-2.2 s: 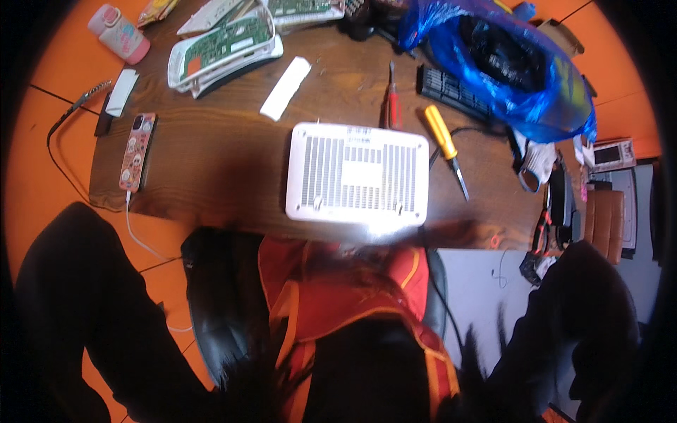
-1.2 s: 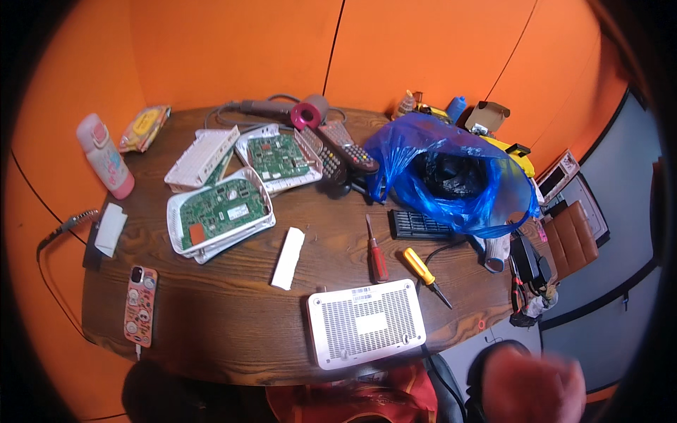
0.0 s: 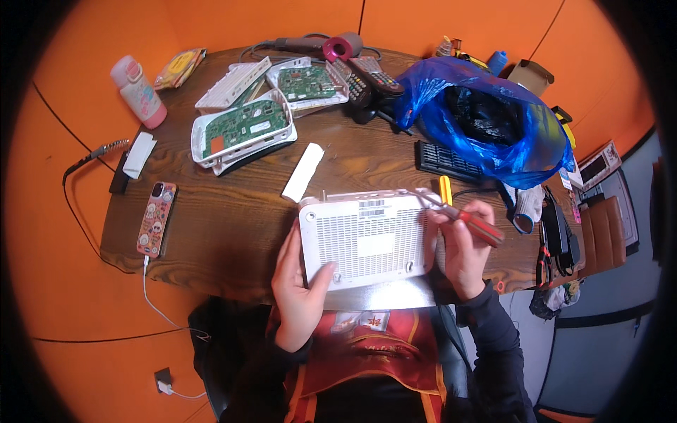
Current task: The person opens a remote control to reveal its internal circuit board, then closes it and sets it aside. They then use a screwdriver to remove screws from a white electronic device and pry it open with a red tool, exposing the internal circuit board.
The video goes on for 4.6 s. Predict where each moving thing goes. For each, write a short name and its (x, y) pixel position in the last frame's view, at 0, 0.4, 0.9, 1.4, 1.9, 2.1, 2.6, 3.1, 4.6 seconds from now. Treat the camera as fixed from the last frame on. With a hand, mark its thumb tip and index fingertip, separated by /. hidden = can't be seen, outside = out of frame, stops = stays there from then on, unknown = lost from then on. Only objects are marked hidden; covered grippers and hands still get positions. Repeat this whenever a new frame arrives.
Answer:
white electronic device with green circuit board: (367, 239) (371, 238) (375, 259) (371, 260) (375, 257) (375, 261) (383, 261) (382, 261) (384, 268)
red-handled screwdriver: (465, 219) (494, 221) (506, 220) (492, 216) (507, 202) (511, 228) (492, 233) (480, 226) (470, 310)
left hand: (332, 263)/(302, 223) (332, 273)/(303, 240) (322, 285)/(291, 247) (337, 295)/(325, 265) (383, 275)/(385, 245) (378, 274)/(390, 256) (382, 280)/(395, 263) (386, 273)/(397, 265) (383, 272)/(396, 266)
right hand: (451, 224)/(462, 208) (511, 233)/(504, 211) (500, 221)/(490, 212) (495, 218)/(478, 211) (544, 218)/(492, 183) (507, 233)/(498, 216) (475, 243)/(480, 236) (450, 240)/(464, 236) (458, 274)/(469, 268)

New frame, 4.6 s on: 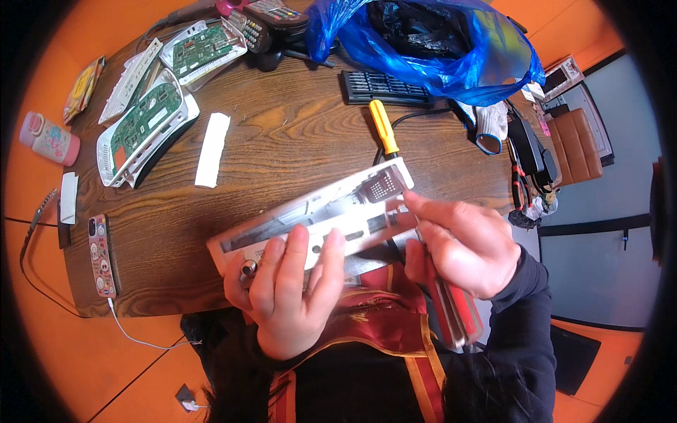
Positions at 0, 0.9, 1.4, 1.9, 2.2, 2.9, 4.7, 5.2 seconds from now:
white electronic device with green circuit board: (326, 241) (307, 238) (307, 237) (305, 239) (309, 245) (285, 230) (297, 139) (282, 138)
red-handled screwdriver: (442, 288) (433, 130) (403, 143) (385, 142) (399, 134) (468, 118) (394, 108) (418, 114)
white plastic device cover: (312, 204) (293, 148) (293, 148) (292, 147) (299, 130) (377, 86) (364, 82) (364, 82)
left hand: (325, 248)/(337, 240) (320, 287)/(326, 272) (313, 284)/(318, 273) (308, 288)/(316, 275) (305, 300)/(316, 289) (287, 286)/(291, 269) (243, 151)/(260, 131) (262, 170)/(268, 144)
right hand: (419, 238)/(432, 230) (404, 131)/(404, 132) (382, 148)/(387, 151) (369, 151)/(368, 153) (386, 137)/(382, 137) (447, 110)/(449, 114) (359, 118)/(350, 103) (388, 125)/(379, 113)

